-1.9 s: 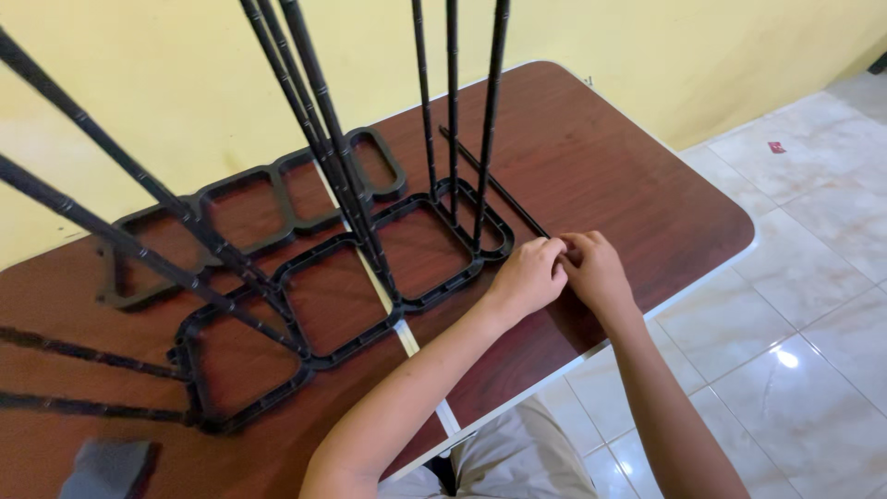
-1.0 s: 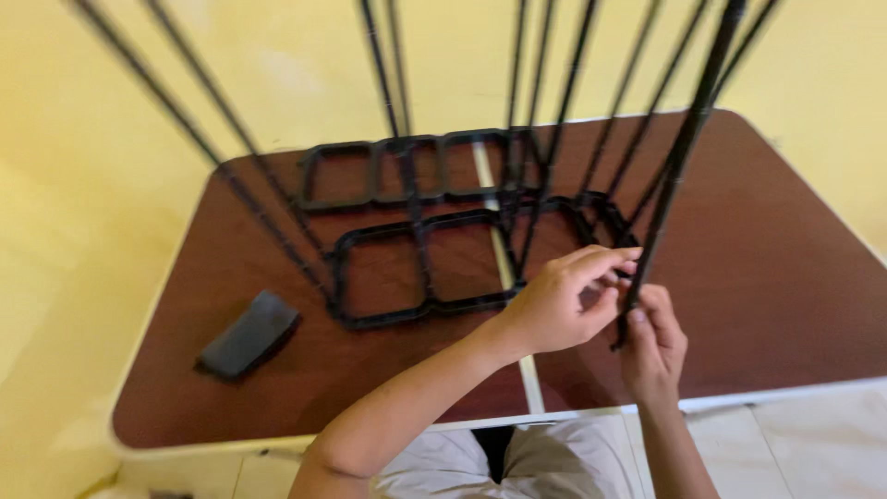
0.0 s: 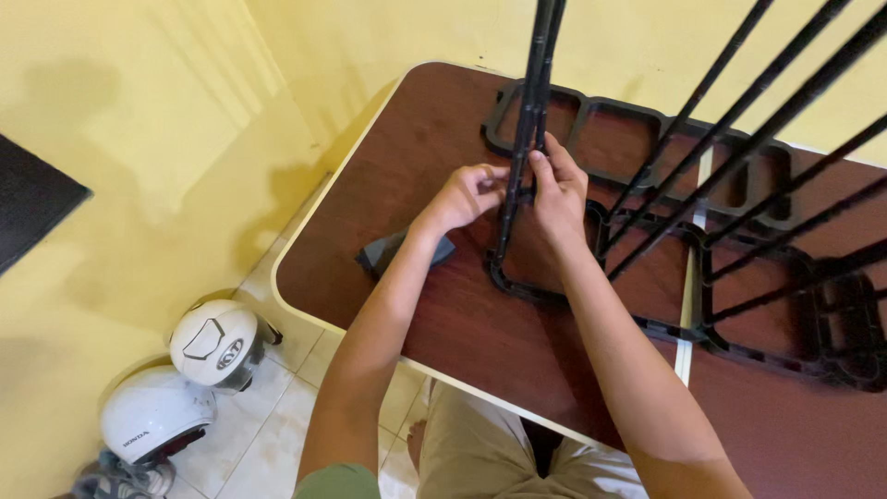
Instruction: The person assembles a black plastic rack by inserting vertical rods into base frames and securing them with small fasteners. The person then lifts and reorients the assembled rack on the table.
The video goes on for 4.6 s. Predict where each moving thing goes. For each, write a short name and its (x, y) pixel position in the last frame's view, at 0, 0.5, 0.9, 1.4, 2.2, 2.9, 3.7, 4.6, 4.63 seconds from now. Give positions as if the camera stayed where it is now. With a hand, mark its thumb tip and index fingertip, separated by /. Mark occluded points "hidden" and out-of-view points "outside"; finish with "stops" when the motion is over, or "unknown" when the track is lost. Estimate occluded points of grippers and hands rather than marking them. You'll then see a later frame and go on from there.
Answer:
black rod: (545, 90) (544, 78) (550, 85) (542, 83) (546, 74) (543, 26) (540, 26) (541, 91) (541, 92)
left hand: (507, 191)/(513, 174) (505, 193)/(512, 185) (505, 199)/(512, 191) (511, 195)/(519, 187) (512, 191)/(517, 186) (511, 190)/(511, 180) (516, 170)/(517, 159) (512, 177)/(517, 169) (513, 178)/(518, 168)
right hand: (537, 155)/(538, 134) (521, 151)/(508, 143) (525, 141)/(526, 124) (519, 148)/(522, 136) (520, 146)/(520, 133) (513, 142)/(517, 130) (521, 124)/(524, 121) (525, 135)/(524, 132) (524, 137)/(524, 133)

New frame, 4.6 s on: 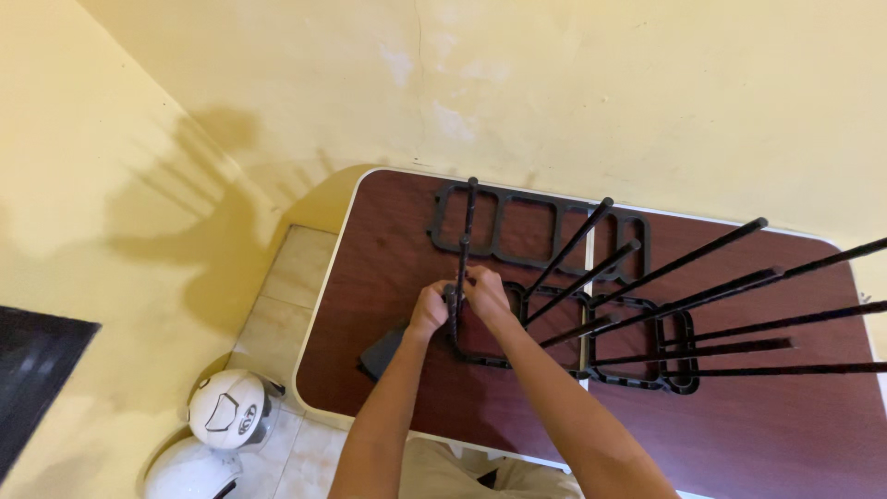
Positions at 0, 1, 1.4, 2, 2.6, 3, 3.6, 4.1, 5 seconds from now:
black rod: (468, 222) (481, 218) (480, 221) (475, 224) (471, 221) (482, 225) (472, 231) (472, 231) (474, 245)
left hand: (457, 293)/(460, 285) (468, 278)/(464, 277) (466, 278)/(462, 278) (456, 274)/(462, 270) (461, 275)/(462, 270) (461, 278)/(465, 271) (467, 279)/(469, 265) (474, 289)/(470, 269) (478, 301)/(473, 288)
right hand: (461, 278)/(460, 271) (462, 263)/(464, 260) (463, 266)/(465, 261) (466, 261)/(466, 249) (463, 253)/(466, 249) (466, 259)/(465, 252) (486, 294)/(486, 268) (612, 361)/(608, 358) (622, 353)/(619, 364)

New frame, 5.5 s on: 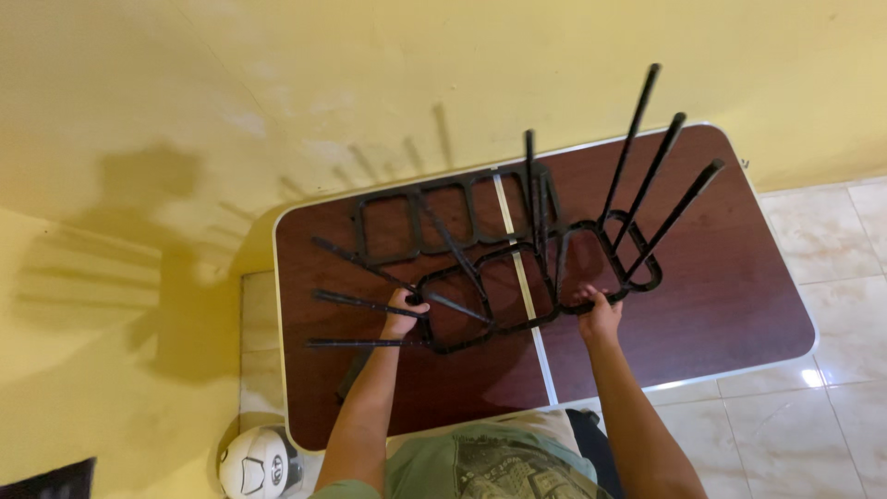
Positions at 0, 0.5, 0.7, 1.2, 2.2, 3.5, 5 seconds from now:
black rod: (363, 265) (323, 277) (365, 243) hidden hidden hidden hidden
black rack side frame with rods: (534, 284) (561, 251) (598, 233) (651, 227) (637, 230) (663, 222) (683, 186)
black ladder-shaped rack side frame: (457, 216) (457, 216) (457, 216) (457, 216) (457, 216) (457, 216) (447, 198)
left hand: (433, 297)/(422, 286) (424, 293)/(426, 284) (394, 296)/(399, 294) (253, 246)/(253, 240) (702, 311)/(720, 249) (202, 302)/(229, 291) (454, 241)/(454, 238)
right hand: (590, 288)/(607, 284) (617, 256)/(632, 252) (650, 240)/(669, 235) (668, 251)/(683, 244) (679, 270)/(666, 253) (723, 225)/(717, 212) (761, 203)/(754, 208)

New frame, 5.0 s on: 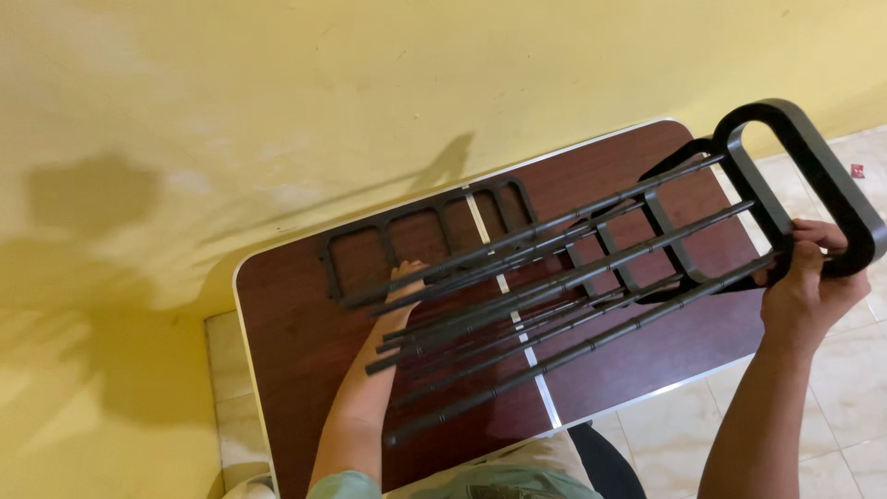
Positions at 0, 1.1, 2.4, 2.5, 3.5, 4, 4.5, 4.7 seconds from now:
black rack side frame with rods: (707, 222) (714, 226) (665, 238) (668, 239) (677, 250) stops
black ladder-shaped rack side frame: (427, 240) (333, 181) (305, 245) (303, 244) (312, 248) (319, 278) (307, 299) (304, 297)
left hand: (433, 280)/(432, 276) (308, 274)/(301, 267) (341, 339)/(336, 336) (340, 339)/(336, 337) (355, 348)/(350, 344) (346, 401)/(302, 342) (343, 378)/(329, 357) (332, 372)/(325, 364)
right hand: (803, 243)/(795, 247) (803, 245)/(798, 248) (758, 244)/(744, 242) (763, 247)/(745, 242) (772, 264)/(751, 260) (767, 265)/(759, 264) (755, 265)/(752, 261) (756, 275)/(773, 264)

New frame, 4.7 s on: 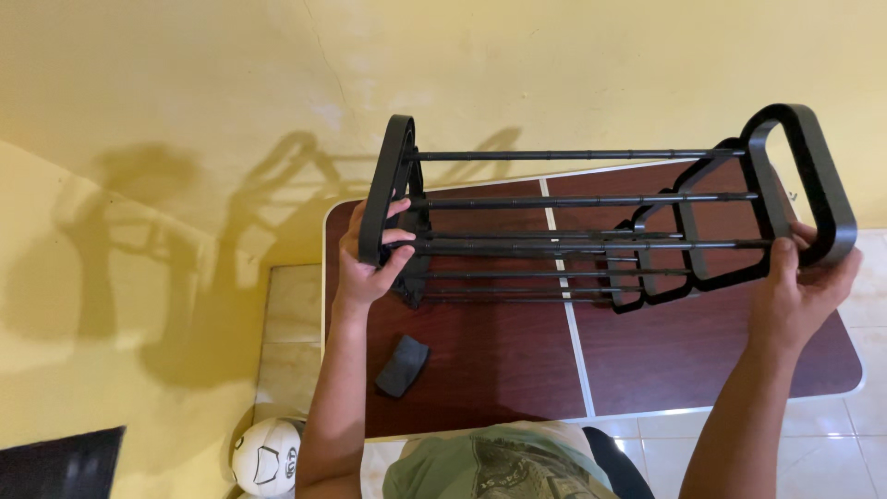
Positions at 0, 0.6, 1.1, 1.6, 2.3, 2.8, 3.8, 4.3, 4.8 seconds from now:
black rack side frame with rods: (721, 222) (681, 235) (668, 249) (667, 246) (667, 236) (665, 237) (697, 233) (693, 227) (690, 226)
black ladder-shaped rack side frame: (396, 205) (378, 209) (369, 204) (370, 205) (371, 202) (370, 200) (383, 207) stops
left hand: (415, 245)/(411, 238) (402, 243)/(399, 237) (374, 252)/(375, 224) (374, 253)/(375, 229) (379, 254)/(380, 231) (381, 253)/(376, 217) (399, 256)/(389, 227) (399, 248)/(392, 237) (398, 248)/(394, 243)
right hand: (789, 247)/(807, 238) (432, 268)/(421, 237) (416, 262)/(402, 242) (420, 253)/(400, 233) (417, 253)/(407, 234) (417, 252)/(408, 234) (430, 213)/(416, 190) stops

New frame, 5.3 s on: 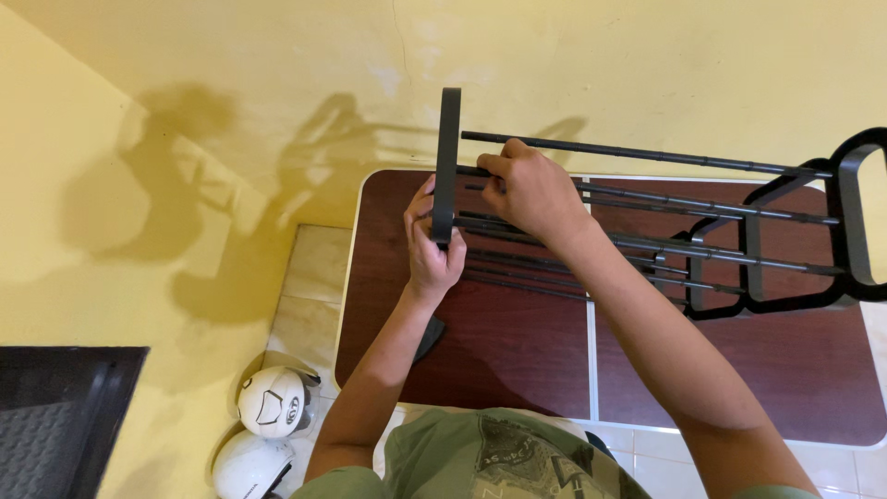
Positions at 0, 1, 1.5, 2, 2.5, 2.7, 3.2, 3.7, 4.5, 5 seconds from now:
black rack side frame with rods: (779, 243) (790, 252) (798, 243) (794, 236) (797, 233) (793, 220) (792, 240) (798, 234) (757, 232) (760, 235)
left hand: (453, 223)/(448, 214) (410, 208)/(424, 166) (464, 130)/(455, 93) (457, 126)/(457, 101) (445, 122)/(462, 105) (448, 124)/(464, 106) (458, 126)/(471, 109) (457, 130)/(468, 114) (470, 255)/(442, 165) (466, 230)/(449, 166)
right hand: (491, 185)/(483, 164) (489, 193)/(485, 175) (497, 145)/(490, 124) (496, 133)/(481, 127) (492, 136)/(483, 129) (487, 136)/(479, 129) (497, 190)/(490, 174) (496, 191)/(490, 176) (507, 244)/(503, 218) (501, 235)/(497, 217)

